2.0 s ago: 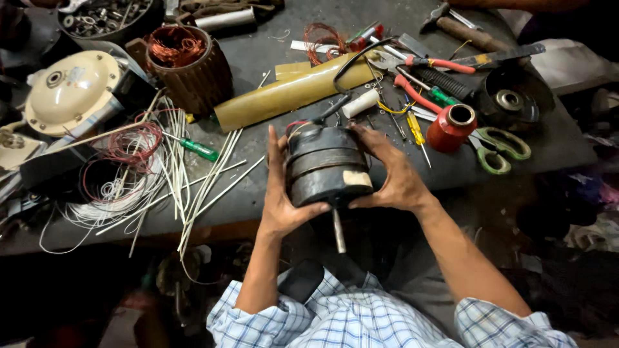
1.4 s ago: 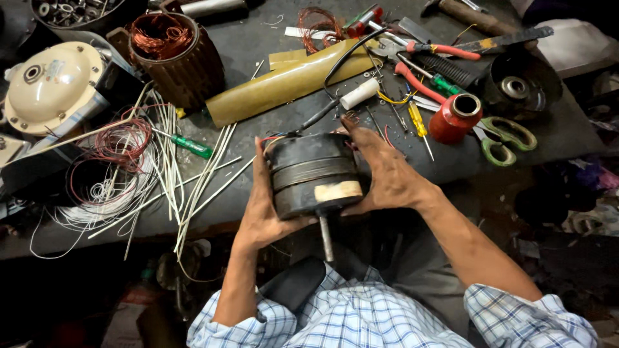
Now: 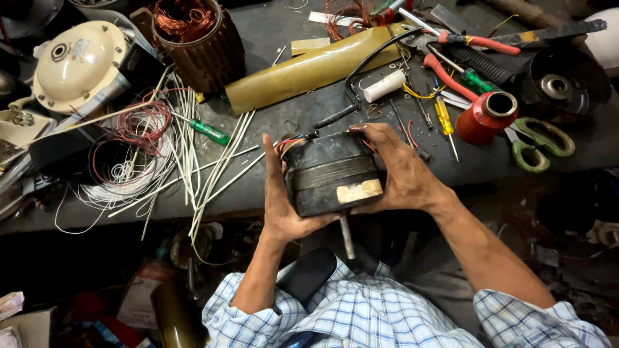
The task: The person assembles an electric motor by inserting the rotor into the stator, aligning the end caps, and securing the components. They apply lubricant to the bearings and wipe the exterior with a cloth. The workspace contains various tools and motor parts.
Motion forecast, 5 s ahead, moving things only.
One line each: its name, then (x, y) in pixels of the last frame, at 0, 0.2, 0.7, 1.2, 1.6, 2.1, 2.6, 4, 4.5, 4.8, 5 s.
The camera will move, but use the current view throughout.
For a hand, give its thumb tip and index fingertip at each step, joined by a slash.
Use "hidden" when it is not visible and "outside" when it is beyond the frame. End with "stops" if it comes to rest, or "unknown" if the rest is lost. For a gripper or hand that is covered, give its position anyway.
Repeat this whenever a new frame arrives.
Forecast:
black electric motor with shaft: (333, 174) (332, 177) (333, 167) (334, 165) (341, 158) (362, 140) (351, 140) hidden (354, 138) (352, 141) (352, 135)
brown cloth rag: outside outside outside outside outside outside outside outside (339, 12) (410, 80) (536, 201)
left hand: (340, 218)/(260, 135) (337, 223)/(263, 135) (341, 216)/(266, 126) (343, 206)/(260, 132) (364, 187)/(274, 143) (382, 167)/(299, 120) (371, 167)/(300, 126) unknown
right hand: (353, 207)/(356, 128) (355, 207)/(354, 130) (359, 203)/(356, 120) (397, 196)/(417, 156) (375, 198)/(382, 193) (409, 192)/(419, 168) (597, 81)/outside outside unknown

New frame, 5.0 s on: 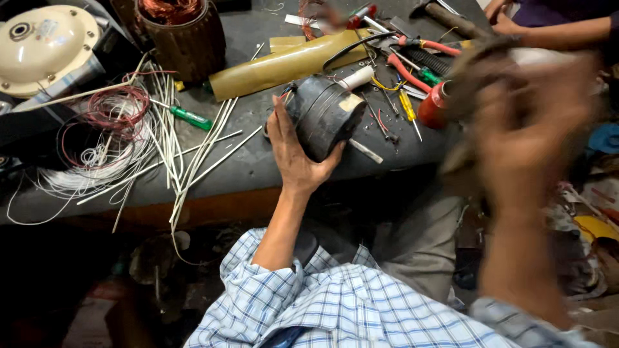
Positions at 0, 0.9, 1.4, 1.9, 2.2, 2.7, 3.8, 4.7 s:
black electric motor with shaft: (325, 116) (318, 116) (320, 119) (323, 124) (325, 122) (324, 120) (325, 94) (328, 96)
brown cloth rag: (472, 111) (358, 171) (366, 185) (361, 174) (356, 168) (358, 168) (389, 90) (376, 80)
left hand: (343, 144)/(274, 99) (341, 145)/(263, 99) (340, 149)/(261, 104) (342, 152)/(264, 102) (340, 153)/(269, 100) (341, 150)/(270, 100) (319, 84)/(259, 38) (323, 92)/(267, 32)
right hand: (460, 96)/(480, 88) (351, 159)/(363, 144) (349, 156)/(342, 158) (349, 165)/(359, 148) (350, 172)/(366, 159) (351, 167)/(367, 152) (380, 88)/(403, 38) (342, 119)/(329, 52)

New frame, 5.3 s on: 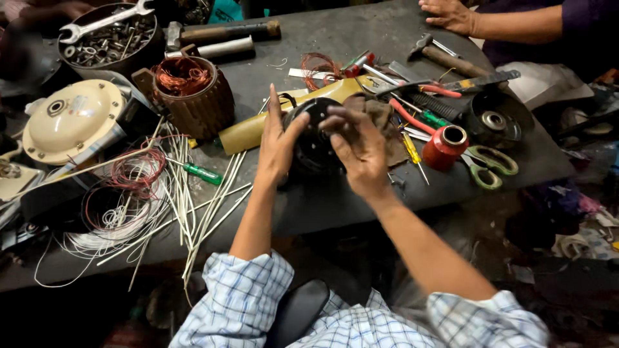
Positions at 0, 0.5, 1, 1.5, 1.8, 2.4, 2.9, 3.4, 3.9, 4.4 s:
black electric motor with shaft: (317, 136) (303, 127) (302, 129) (312, 138) (318, 145) (347, 163) (345, 175) (366, 187) (367, 188) (349, 176)
left hand: (305, 117)/(269, 83) (291, 116)/(294, 89) (292, 120)/(296, 90) (293, 128)/(298, 93) (302, 139)/(303, 100) (357, 190)/(288, 129) (364, 208)/(287, 167) (390, 226)/(346, 222) (394, 224)/(355, 211) (363, 208)/(292, 160)
right hand: (331, 133)/(330, 105) (317, 88)/(307, 96) (323, 103)/(312, 98) (331, 135)/(325, 139) (345, 146)/(340, 144) (385, 198)/(387, 198) (390, 208)/(386, 211) (398, 221)/(400, 212) (399, 224)/(400, 209) (385, 212)/(386, 199)

